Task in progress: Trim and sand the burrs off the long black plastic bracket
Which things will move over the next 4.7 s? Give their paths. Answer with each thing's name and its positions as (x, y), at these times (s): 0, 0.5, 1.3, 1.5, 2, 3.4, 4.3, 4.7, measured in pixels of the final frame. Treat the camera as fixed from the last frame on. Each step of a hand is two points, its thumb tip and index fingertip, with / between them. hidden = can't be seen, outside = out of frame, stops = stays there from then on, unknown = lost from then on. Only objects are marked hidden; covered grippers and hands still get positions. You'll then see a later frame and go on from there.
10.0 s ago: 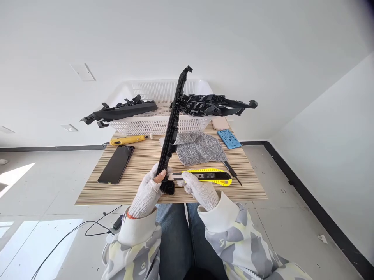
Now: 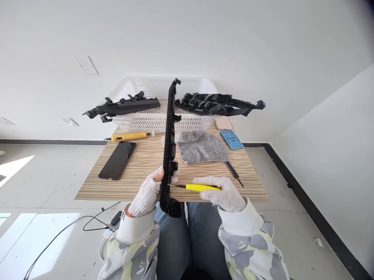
right hand: (196, 196)/(189, 184) (193, 188)/(188, 180) stops

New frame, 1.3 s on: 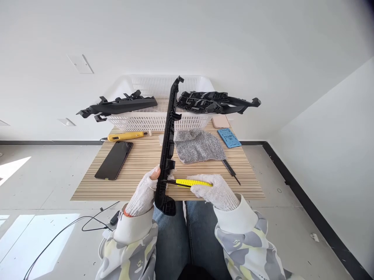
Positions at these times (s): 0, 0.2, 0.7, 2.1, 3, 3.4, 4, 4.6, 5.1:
yellow and black utility knife: (189, 183) (190, 183) (189, 183) (189, 183) (189, 184) (190, 184) (191, 182) (191, 178) (192, 173)
right hand: (187, 190)/(183, 181) (187, 189)/(183, 181) (187, 189)/(183, 181) (187, 189)/(183, 182) (187, 188)/(184, 179) (188, 187)/(184, 179) (188, 187)/(185, 179) (189, 184)/(186, 176) (191, 177)/(188, 176)

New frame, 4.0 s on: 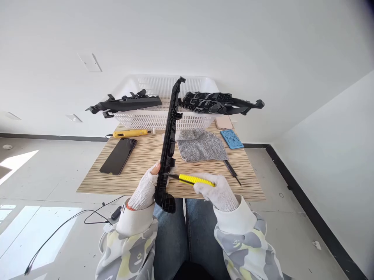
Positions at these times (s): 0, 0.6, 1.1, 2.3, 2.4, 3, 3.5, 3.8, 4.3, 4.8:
long black plastic bracket: (168, 140) (168, 139) (164, 138) (170, 153) (171, 154) (170, 151) (170, 150) (170, 148) (170, 145) (170, 145)
yellow and black utility knife: (192, 180) (192, 176) (193, 172) (197, 170) (197, 170) (195, 181) (193, 181) (195, 175) (191, 181) (193, 177)
left hand: (162, 160)/(171, 169) (162, 159)/(172, 166) (167, 165)/(172, 161) (168, 166)/(172, 166) (170, 166)/(174, 168) (166, 163)/(175, 163) (164, 163)/(173, 159) stops
right hand: (190, 184)/(186, 177) (190, 181)/(187, 174) (193, 175)/(189, 174) (198, 172)/(196, 177) (198, 173)/(195, 177) (195, 187)/(189, 180) (188, 189)/(187, 179) (191, 180)/(190, 176) (186, 191)/(187, 180) (189, 183)/(189, 175)

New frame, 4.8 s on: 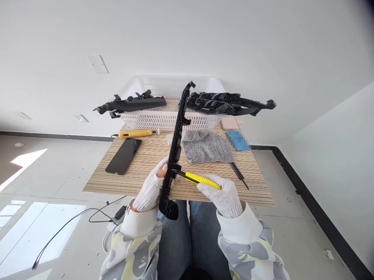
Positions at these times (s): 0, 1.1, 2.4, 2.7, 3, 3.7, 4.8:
long black plastic bracket: (175, 145) (176, 145) (180, 139) (180, 138) (176, 140) (170, 144) (169, 151)
left hand: (169, 163)/(177, 158) (170, 162)/(177, 156) (172, 172)/(178, 160) (172, 172)/(176, 162) (170, 176)/(175, 158) (171, 167)/(180, 174) (171, 165)/(176, 174)

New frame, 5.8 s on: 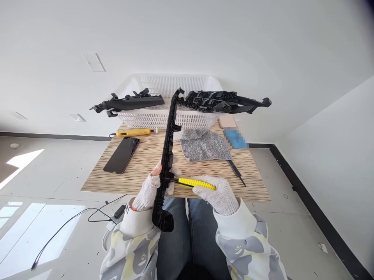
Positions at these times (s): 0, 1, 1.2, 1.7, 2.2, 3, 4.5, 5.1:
long black plastic bracket: (167, 152) (167, 150) (170, 148) (170, 145) (170, 147) (166, 158) (165, 161) (165, 162)
yellow and black utility knife: (193, 183) (196, 179) (195, 181) (197, 175) (203, 171) (199, 178) (192, 178) (193, 177)
left hand: (164, 163)/(176, 160) (161, 160)/(177, 162) (172, 166)/(177, 160) (160, 159)/(177, 166) (168, 162)/(177, 162) (170, 163)/(176, 169) (166, 159)/(180, 164) (162, 161)/(181, 166)
right hand: (190, 189)/(188, 181) (191, 185)/(190, 178) (192, 186)/(190, 178) (194, 182)/(192, 176) (201, 175)/(198, 172) (198, 182)/(194, 176) (191, 180)/(202, 191) (192, 183)/(192, 184)

